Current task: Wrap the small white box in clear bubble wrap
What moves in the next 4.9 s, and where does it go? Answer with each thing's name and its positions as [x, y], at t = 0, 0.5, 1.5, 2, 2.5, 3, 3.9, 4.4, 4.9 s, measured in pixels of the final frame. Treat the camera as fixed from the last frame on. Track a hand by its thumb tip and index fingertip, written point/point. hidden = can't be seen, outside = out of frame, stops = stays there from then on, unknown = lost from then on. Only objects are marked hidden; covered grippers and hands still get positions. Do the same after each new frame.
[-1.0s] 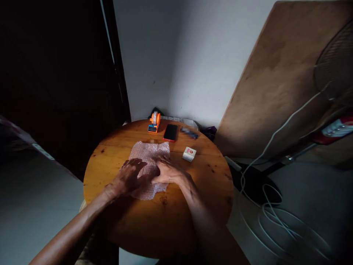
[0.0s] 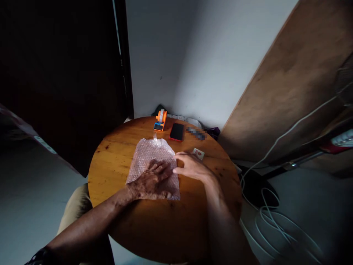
small white box with red logo: [199, 154] [182, 151] [161, 161] [155, 165] [155, 166] [155, 166] hidden hidden hidden
clear bubble wrap sheet: [154, 168] [153, 169] [155, 169] [154, 172] [155, 171] [154, 171] [156, 158] stops
left hand: [170, 197]/[174, 171] [169, 200]/[173, 172] [147, 164]/[149, 162] [147, 163]/[150, 160] [145, 164]/[150, 159] [144, 163]/[148, 159] [147, 164]/[149, 164] [150, 160]/[150, 159] [156, 163]/[151, 164]
right hand: [175, 168]/[172, 157] [182, 154]/[180, 143] [160, 166]/[162, 163] [159, 173]/[154, 157] [161, 171]/[154, 162] [160, 171]/[155, 163] [163, 163]/[158, 156] [162, 162]/[164, 163] [163, 162]/[165, 163]

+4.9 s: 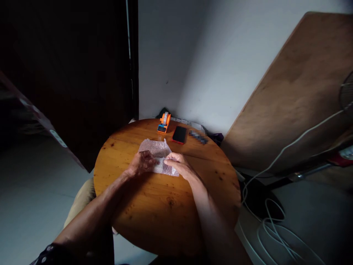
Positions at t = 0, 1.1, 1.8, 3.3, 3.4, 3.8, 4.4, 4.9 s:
clear bubble wrap sheet: [158, 158] [159, 159] [155, 158] [167, 160] stops
left hand: [158, 161]/[153, 162] [158, 163]/[156, 160] [141, 160]/[140, 157] [160, 166]/[161, 168] [161, 166]/[163, 167] stops
right hand: [165, 161]/[167, 163] [165, 157]/[161, 158] [155, 170]/[151, 166] [177, 160]/[181, 162] [173, 162]/[178, 163] [171, 164]/[178, 153] [172, 162]/[172, 158] [170, 164]/[172, 165]

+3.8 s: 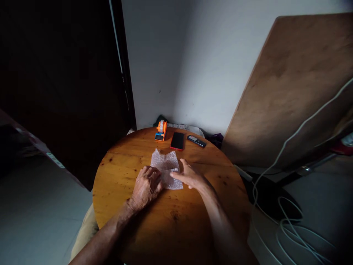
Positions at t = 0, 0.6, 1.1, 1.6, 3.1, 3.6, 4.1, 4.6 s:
left hand: [162, 179]/[163, 175] [161, 180]/[162, 175] [162, 179]/[162, 176] [162, 179]/[162, 177] [160, 179]/[162, 168] [161, 181]/[166, 168] [161, 180]/[167, 172] unknown
right hand: [171, 174]/[177, 161] [172, 171]/[172, 167] [170, 173]/[173, 174] [169, 172]/[174, 175] [169, 162]/[167, 160] [164, 164]/[161, 166] [163, 162]/[165, 161] [162, 162]/[161, 161]

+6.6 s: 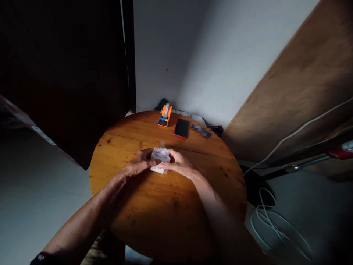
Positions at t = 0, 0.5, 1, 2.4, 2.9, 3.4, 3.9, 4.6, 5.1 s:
left hand: [162, 161]/[162, 155] [162, 159]/[162, 152] [163, 158]/[161, 152] [158, 154]/[157, 145] [156, 153]/[157, 145] [156, 152]/[157, 144] [153, 150]/[153, 143] [145, 146]/[145, 141] [154, 153]/[155, 152]
right hand: [159, 167]/[159, 155] [160, 163]/[163, 161] [161, 161]/[164, 162] [164, 154]/[158, 155] [163, 158]/[159, 158] [162, 158]/[160, 161] [184, 142]/[181, 142] [173, 131]/[185, 129] [161, 140]/[170, 149]

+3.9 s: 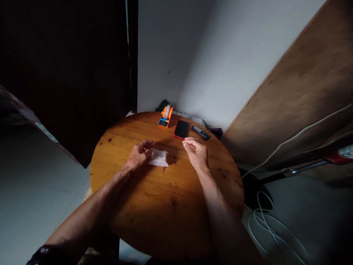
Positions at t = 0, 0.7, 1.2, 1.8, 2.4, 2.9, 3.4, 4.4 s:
left hand: [153, 149]/[153, 143] [145, 146]/[146, 141] [154, 152]/[155, 152] [157, 154]/[155, 151] [156, 154]/[156, 152] [157, 155]/[155, 152] [157, 154]/[155, 146] [159, 155]/[155, 146]
right hand: [184, 142]/[181, 143] [173, 132]/[185, 130] [161, 140]/[170, 150] [162, 142]/[162, 143] [160, 156]/[159, 158] [174, 150]/[170, 146] [174, 131]/[185, 129] [187, 137]/[189, 140]

